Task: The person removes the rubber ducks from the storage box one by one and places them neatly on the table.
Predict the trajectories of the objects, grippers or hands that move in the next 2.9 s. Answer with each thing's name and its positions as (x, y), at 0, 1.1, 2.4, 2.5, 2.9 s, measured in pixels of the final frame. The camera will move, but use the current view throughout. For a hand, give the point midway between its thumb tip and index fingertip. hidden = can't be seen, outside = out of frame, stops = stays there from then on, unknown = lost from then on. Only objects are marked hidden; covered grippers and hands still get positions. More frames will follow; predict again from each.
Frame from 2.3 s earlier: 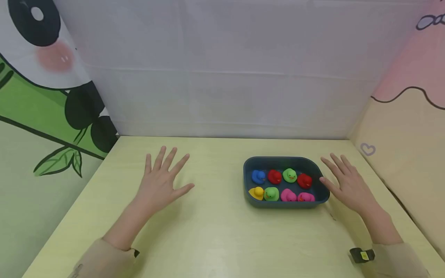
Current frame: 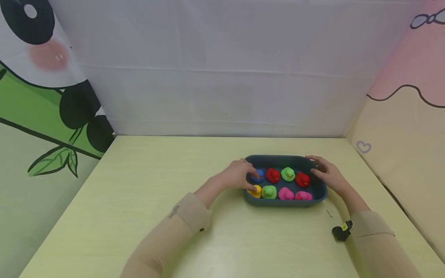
yellow rubber duck: (255, 191) (256, 190) (248, 169) (244, 165) (232, 155)
left hand: (251, 185) (251, 189) (243, 167) (239, 165) (225, 155)

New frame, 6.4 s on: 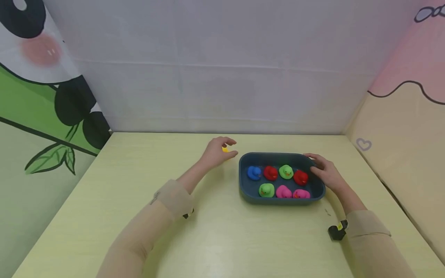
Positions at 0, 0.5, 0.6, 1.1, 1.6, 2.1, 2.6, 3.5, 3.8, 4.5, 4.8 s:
left hand: (230, 148) (240, 158) (242, 161) (250, 166) (253, 169) (252, 172) (253, 168) (252, 174) (251, 178) (249, 170) (246, 166)

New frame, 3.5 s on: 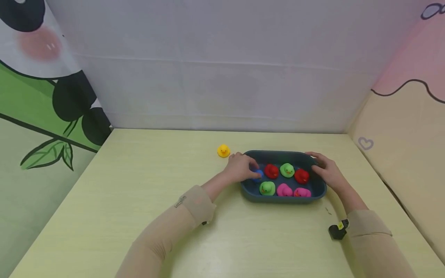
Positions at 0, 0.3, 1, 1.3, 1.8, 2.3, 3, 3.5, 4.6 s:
blue rubber duck: (259, 175) (257, 178) (256, 171) (253, 167) (247, 162) (238, 156) (217, 147) (209, 147) (209, 151)
left hand: (253, 173) (252, 176) (250, 168) (248, 164) (243, 158) (234, 154) (214, 145) (206, 144) (204, 148)

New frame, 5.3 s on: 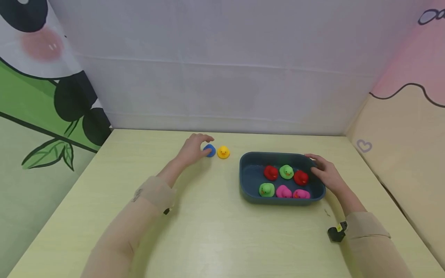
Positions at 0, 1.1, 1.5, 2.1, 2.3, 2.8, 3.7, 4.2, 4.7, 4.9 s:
green rubber duck: (267, 191) (267, 191) (267, 191) (267, 191) (267, 191) (267, 191) (267, 189) (265, 182) (255, 169) (247, 164)
left hand: (206, 145) (233, 156) (246, 165) (256, 174) (259, 176) (261, 185) (261, 188) (259, 180) (248, 167) (240, 161)

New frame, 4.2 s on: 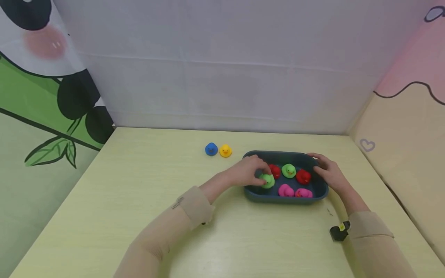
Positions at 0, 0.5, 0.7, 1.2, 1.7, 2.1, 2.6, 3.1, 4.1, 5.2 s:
green rubber duck: (267, 181) (257, 168) (249, 162) (228, 150) (210, 141) (198, 135) (196, 138) (196, 146) stops
left hand: (261, 178) (250, 165) (243, 160) (221, 149) (205, 138) (193, 133) (190, 136) (190, 143) (189, 145) (204, 142)

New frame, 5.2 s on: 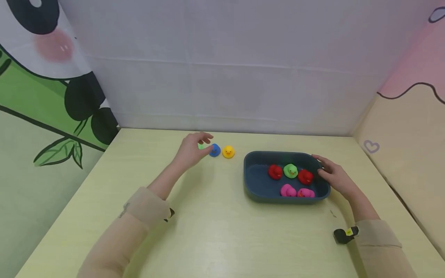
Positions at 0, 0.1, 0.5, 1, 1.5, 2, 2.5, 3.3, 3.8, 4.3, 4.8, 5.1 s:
left hand: (207, 143) (210, 144) (226, 150) (246, 153) (260, 159) (268, 164) (272, 169) (273, 171) (274, 172) (274, 171) (268, 175) (266, 174)

